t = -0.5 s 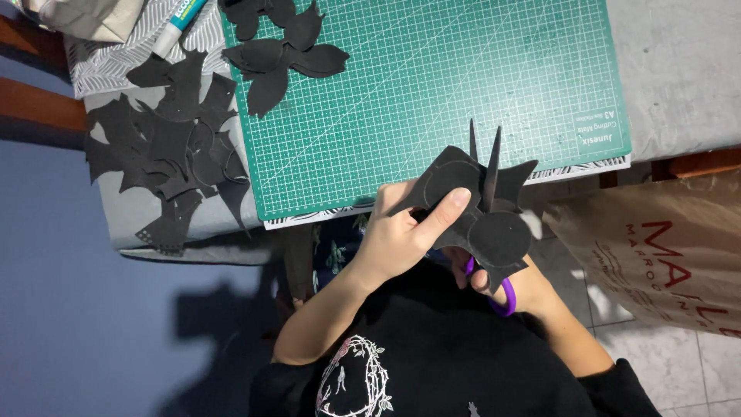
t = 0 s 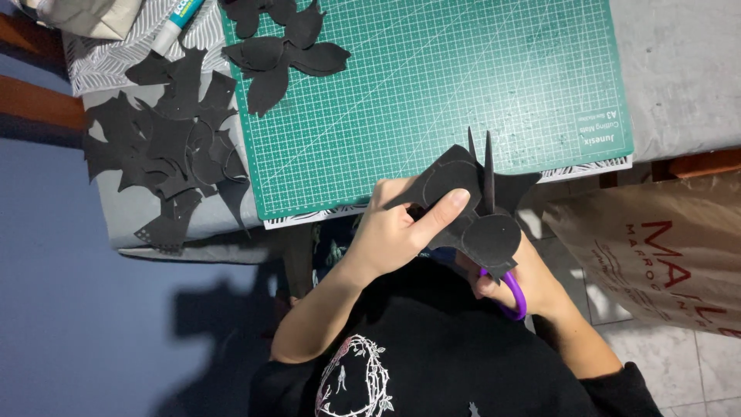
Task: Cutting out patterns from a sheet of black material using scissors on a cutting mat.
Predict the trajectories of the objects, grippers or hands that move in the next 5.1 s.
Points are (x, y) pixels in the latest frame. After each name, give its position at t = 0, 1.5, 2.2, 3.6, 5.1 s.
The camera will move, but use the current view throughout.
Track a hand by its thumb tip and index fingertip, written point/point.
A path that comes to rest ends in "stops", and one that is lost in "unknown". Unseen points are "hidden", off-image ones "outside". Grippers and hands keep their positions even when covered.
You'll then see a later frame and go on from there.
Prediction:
purple-handled scissors: (490, 226) (492, 230) (492, 233) (495, 234) (504, 234)
black sheet with traced circles: (469, 211) (450, 221) (447, 224) (445, 210) (436, 223)
left hand: (463, 195)/(441, 221) (456, 205)/(406, 237) (440, 210)/(427, 226) (447, 189)/(436, 212) (455, 205)/(419, 221)
right hand: (477, 289)/(470, 266) (484, 288)/(475, 271) (481, 288)/(495, 280) (489, 293)/(500, 278) (502, 297)/(525, 270)

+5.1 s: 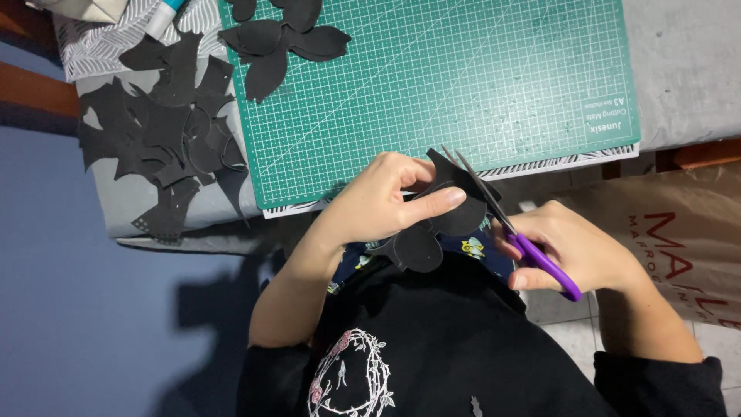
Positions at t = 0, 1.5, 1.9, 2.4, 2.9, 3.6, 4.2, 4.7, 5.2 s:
purple-handled scissors: (507, 228) (493, 223) (531, 214) (550, 161) (542, 188) (482, 235) (485, 233) stops
black sheet with traced circles: (438, 217) (471, 220) (465, 222) (452, 233) (431, 196) (419, 195) (421, 192) (442, 135) (454, 133)
left hand: (457, 198)/(420, 214) (479, 198)/(448, 237) (476, 202)/(441, 231) (454, 187)/(445, 212) (474, 198)/(469, 194) (469, 190)/(454, 185) (474, 206)/(462, 208) (457, 183)/(449, 206) (458, 190)/(446, 214)
right hand: (504, 291)/(528, 265) (473, 279)/(471, 280) (503, 266)/(497, 258) (497, 201)/(497, 206) (490, 211)/(489, 217) (455, 288)/(468, 270) (456, 280)/(471, 271) (469, 289)/(486, 272) (473, 295)/(484, 265)

